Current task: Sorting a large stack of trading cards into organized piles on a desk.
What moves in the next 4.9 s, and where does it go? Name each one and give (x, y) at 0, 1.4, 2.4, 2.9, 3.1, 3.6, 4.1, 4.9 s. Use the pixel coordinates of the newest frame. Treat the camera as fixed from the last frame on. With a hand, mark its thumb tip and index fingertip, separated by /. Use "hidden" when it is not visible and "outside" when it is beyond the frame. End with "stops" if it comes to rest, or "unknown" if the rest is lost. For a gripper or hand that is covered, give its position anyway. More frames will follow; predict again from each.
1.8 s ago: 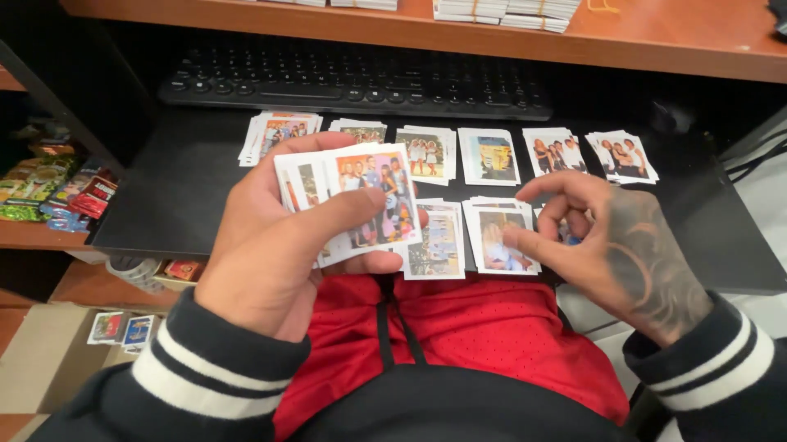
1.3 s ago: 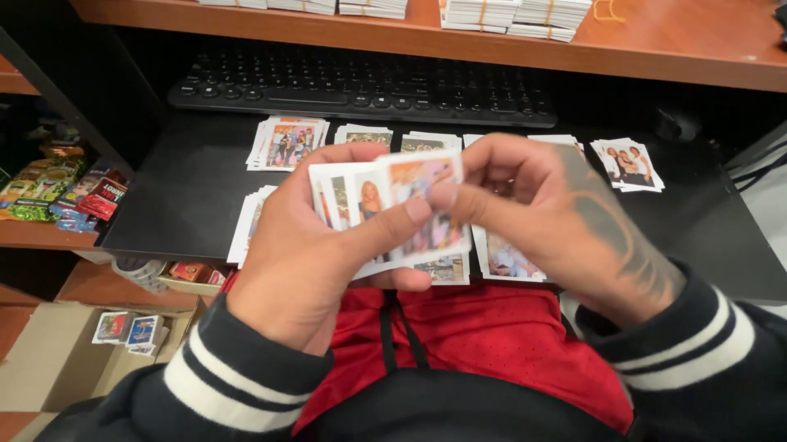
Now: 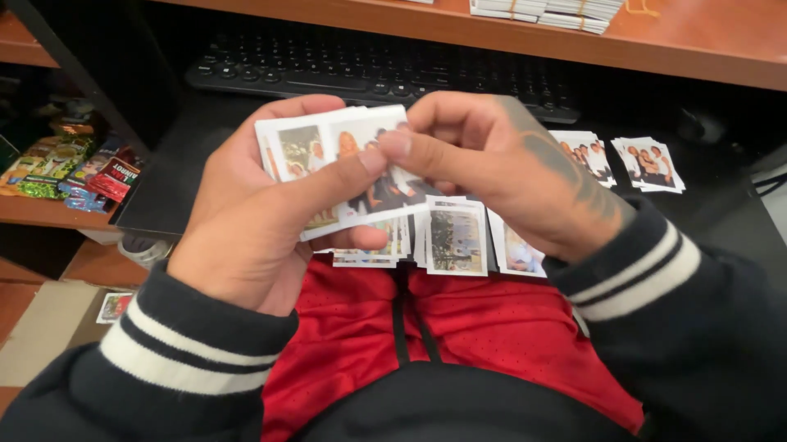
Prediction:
stack of trading cards: (320, 172) (384, 189) (377, 193) (376, 188) (363, 190) (379, 190) (369, 196) (340, 195)
dark-outfit group card: (375, 166) (580, 158) stops
women in white dresses card: (301, 166) (404, 189) (497, 127) (455, 149) stops
embracing couple card: hidden hidden (401, 192) (405, 185) (432, 156) (527, 238) (539, 239) (539, 239)
women in white outfits card: hidden hidden hidden hidden (376, 182) (409, 184) (447, 185) (438, 135)
left hand: (379, 158)/(338, 111) (425, 183)/(386, 135) (411, 178)/(382, 142) (414, 179)/(380, 137) (409, 178)/(378, 141) (414, 185)/(381, 137) (390, 189)/(397, 137) (362, 184)/(347, 145)
right hand: (386, 142)/(397, 163) (556, 115)/(557, 114) (504, 122)/(513, 97) (446, 115)/(425, 134) (445, 153)/(443, 158) (529, 234)/(550, 202) (439, 166)/(475, 188) (437, 118)/(444, 86)

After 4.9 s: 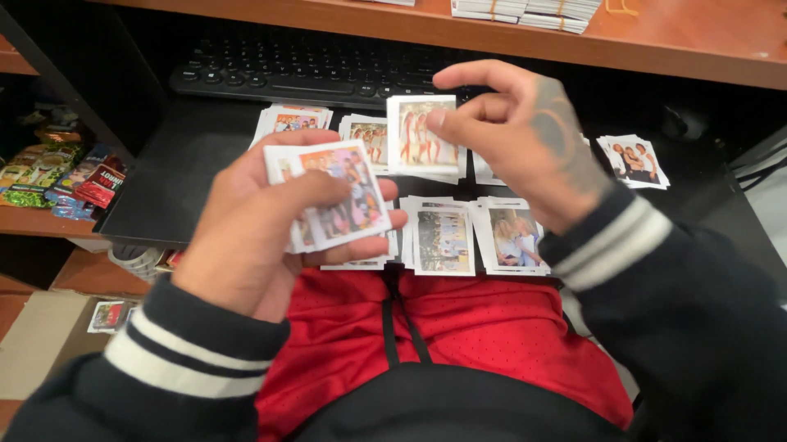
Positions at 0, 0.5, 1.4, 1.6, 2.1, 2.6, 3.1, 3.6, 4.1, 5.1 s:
stack of trading cards: (328, 196) (323, 179) (304, 165) (304, 162) (402, 206) (488, 253) (460, 229) (365, 194) (394, 199) (381, 195)
women in white outfits card: (424, 135) hidden hidden hidden (379, 131) stops
pink and orange group card: (344, 194) (348, 174) hidden hidden (294, 129) stops
blue and orange photo card: hidden hidden (315, 160) (317, 158) (436, 205) (667, 199) (595, 235) stops
embracing couple card: hidden hidden hidden hidden hidden (513, 252) (498, 224) (556, 169) (524, 237) (524, 237)
bluish outdoor scene card: hidden hidden hidden hidden hidden hidden hidden (381, 192) (420, 196) (453, 251)
bluish outdoor scene card: hidden hidden hidden hidden hidden hidden hidden hidden (368, 190) (415, 191)
left hand: (349, 185)/(334, 147) (353, 171)/(329, 126) (328, 157)/(308, 114) (330, 152)/(299, 109) (425, 201)/(398, 150) (515, 242)/(495, 199) (496, 218)/(455, 172) (393, 186)/(374, 141) (426, 192)/(392, 144) (417, 189)/(378, 140)
right hand: (424, 118)/(432, 87) (352, 97)/(376, 101) (309, 115)/(304, 116) (313, 99)/(318, 101) (600, 141)/(581, 148) (693, 202)/(682, 161) (601, 185)/(582, 167) (569, 167)/(570, 125) (495, 167)/(493, 189) (463, 159)/(451, 182)

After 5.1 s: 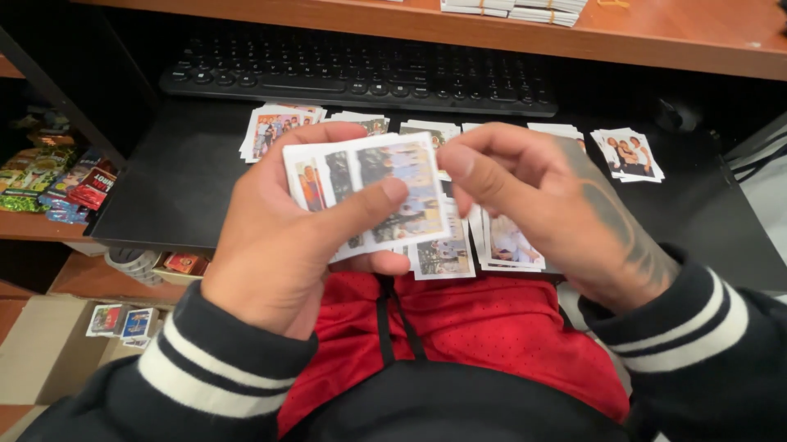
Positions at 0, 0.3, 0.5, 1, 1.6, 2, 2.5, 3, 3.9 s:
stack of trading cards: (366, 195) (347, 197) (343, 191) (335, 192) (311, 184) (272, 168) (191, 149) (210, 140) (264, 177)
bluish outdoor scene card: (400, 190) (469, 191) (441, 236) (440, 243) hidden hidden hidden hidden hidden
bluish outdoor scene card: (341, 184) (365, 193) (370, 185) (461, 186) (444, 247) stops
blue and green group card: hidden hidden (302, 185) (346, 191) (423, 162) (347, 228) (347, 227) (347, 227) hidden
colorful crowd card: hidden hidden hidden hidden (320, 181) (304, 161) (358, 158) (272, 219) hidden
blue and green group card: hidden hidden hidden hidden hidden (219, 158) (194, 145) (206, 137) (349, 234)
left hand: (401, 188)/(363, 140) (370, 187)/(353, 148) (367, 180)/(344, 139) (361, 181)/(344, 137) (341, 167)/(314, 130) (304, 152)/(265, 114) (188, 153)/(192, 95) (234, 122)/(194, 82) (325, 167)/(288, 122)
right hand: (448, 157)/(439, 180) (482, 172)/(478, 142) (445, 222)/(448, 201) (474, 166)/(471, 138) (438, 148)/(450, 131) (359, 201)/(372, 193) (362, 154)/(371, 113) (310, 107)/(318, 143) (345, 142)/(343, 156)

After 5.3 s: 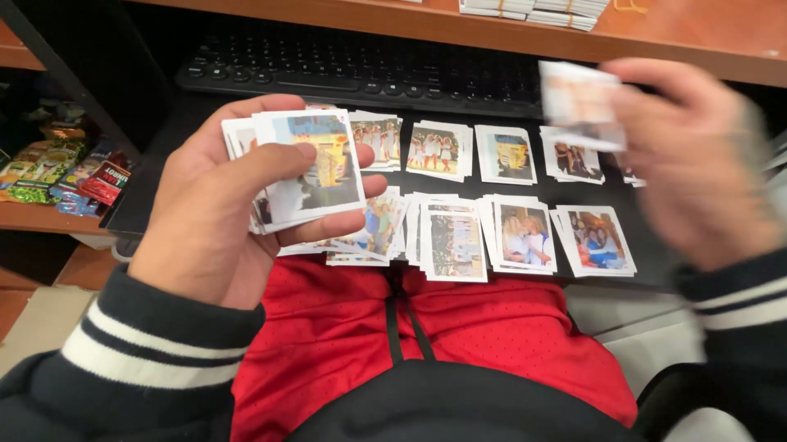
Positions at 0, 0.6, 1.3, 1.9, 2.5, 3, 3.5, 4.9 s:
stack of trading cards: (295, 169) (359, 184) (362, 192) (365, 186) (336, 182) (331, 173) (347, 187) (364, 186)
posing trio card: (580, 107) (642, 160) stops
yellow and pale blue card: (310, 166) (403, 174) (579, 122) (509, 153) stops
women in white outfits card: hidden (339, 155) (381, 185) (394, 177) (448, 132) (416, 132) (372, 132) (372, 132)
blue and orange photo card: hidden hidden hidden (338, 170) (353, 178) (354, 166) (562, 123) hidden
bluish outdoor scene card: hidden hidden hidden hidden hidden hidden (361, 182) (451, 250)
left hand: (313, 155)/(299, 107) (384, 166)/(360, 130) (385, 175)/(364, 140) (394, 167)/(362, 132) (344, 170)/(343, 124) (351, 152)/(330, 117) (361, 170)/(349, 131) (394, 168)/(358, 133)
right hand: (611, 95)/(613, 70) (644, 121)/(654, 116) (594, 114)/(604, 96) (488, 121)/(495, 122) (465, 122)/(475, 92) (359, 106)/(379, 109) (582, 122)/(591, 71) (451, 162)/(450, 185)

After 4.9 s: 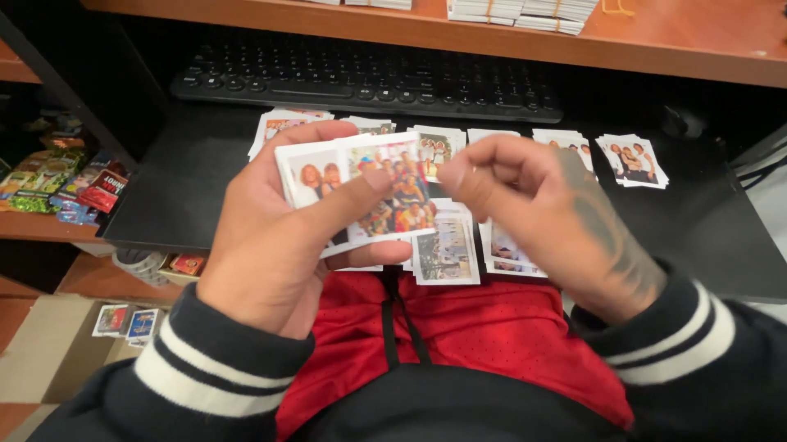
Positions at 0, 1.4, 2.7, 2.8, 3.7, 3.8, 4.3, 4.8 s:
stack of trading cards: (357, 192) (370, 207) (263, 156) (273, 159) (378, 193) (368, 200) (321, 183) (264, 155)
colorful crowd card: (391, 187) (285, 246) stops
posing trio card: (316, 182) (542, 134) (626, 160) stops
blue and green group card: hidden (374, 206) (351, 233) stops
embracing couple card: hidden hidden (283, 148) (299, 155) (517, 240) stops
pink and orange group card: hidden hidden (224, 142) (241, 147) (409, 188) (426, 195) (400, 138) hidden
women in white dresses card: hidden hidden hidden hidden (346, 177) (359, 185) (339, 179) (289, 144)
left hand: (386, 174)/(351, 140) (387, 191)/(376, 155) (294, 139)/(259, 98) (308, 148)/(269, 103) (407, 179)/(373, 137) (422, 190)/(381, 141) (349, 171)/(322, 125) (294, 142)/(261, 99)
right hand: (443, 167)/(444, 190) (571, 135)/(572, 120) (371, 179)/(386, 186) (399, 126)/(390, 167) (485, 163)/(478, 185) (443, 169)/(442, 190) (399, 126)/(416, 107) (298, 90)/(302, 92)

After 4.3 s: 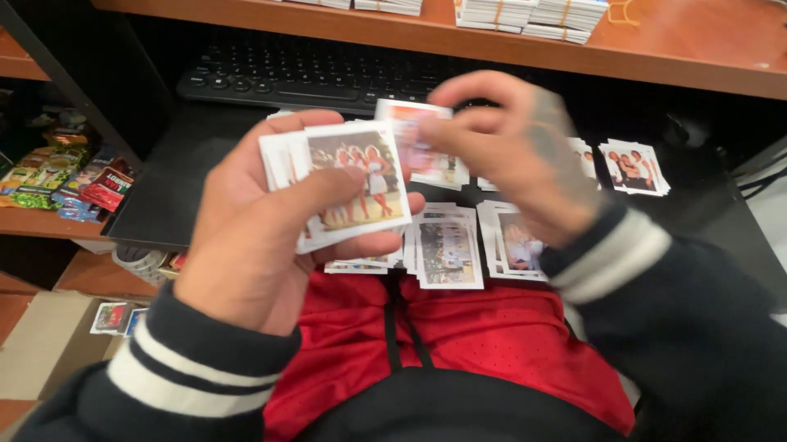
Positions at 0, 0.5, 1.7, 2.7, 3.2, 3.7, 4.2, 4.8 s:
stack of trading cards: (336, 184) (281, 155) (368, 194) (367, 199) (387, 195) (358, 179) (385, 184) (391, 196)
pink and orange group card: (414, 141) hidden (292, 140) (292, 140) (292, 140) hidden hidden hidden
women in white dresses card: (354, 180) (306, 145) (440, 157) hidden hidden hidden hidden hidden
dark-outfit group card: hidden hidden (500, 139) (546, 150) (573, 156) (573, 156) (573, 156) hidden
pink and orange group card: hidden hidden (383, 191) (434, 190) (361, 111) (335, 121) (294, 138) (294, 138)
left hand: (365, 173)/(338, 127) (312, 144)/(278, 100) (378, 182)/(368, 142) (416, 180)/(385, 142) (414, 185)/(402, 129) (379, 166)/(362, 115) (417, 173)/(425, 149) (410, 170)/(426, 165)
right hand: (412, 130)/(429, 111) (312, 91)/(316, 93) (508, 130)/(526, 131) (450, 164)/(461, 177) (380, 121)/(381, 102) (359, 75)/(360, 92) (422, 161)/(420, 179) (420, 173)/(448, 199)

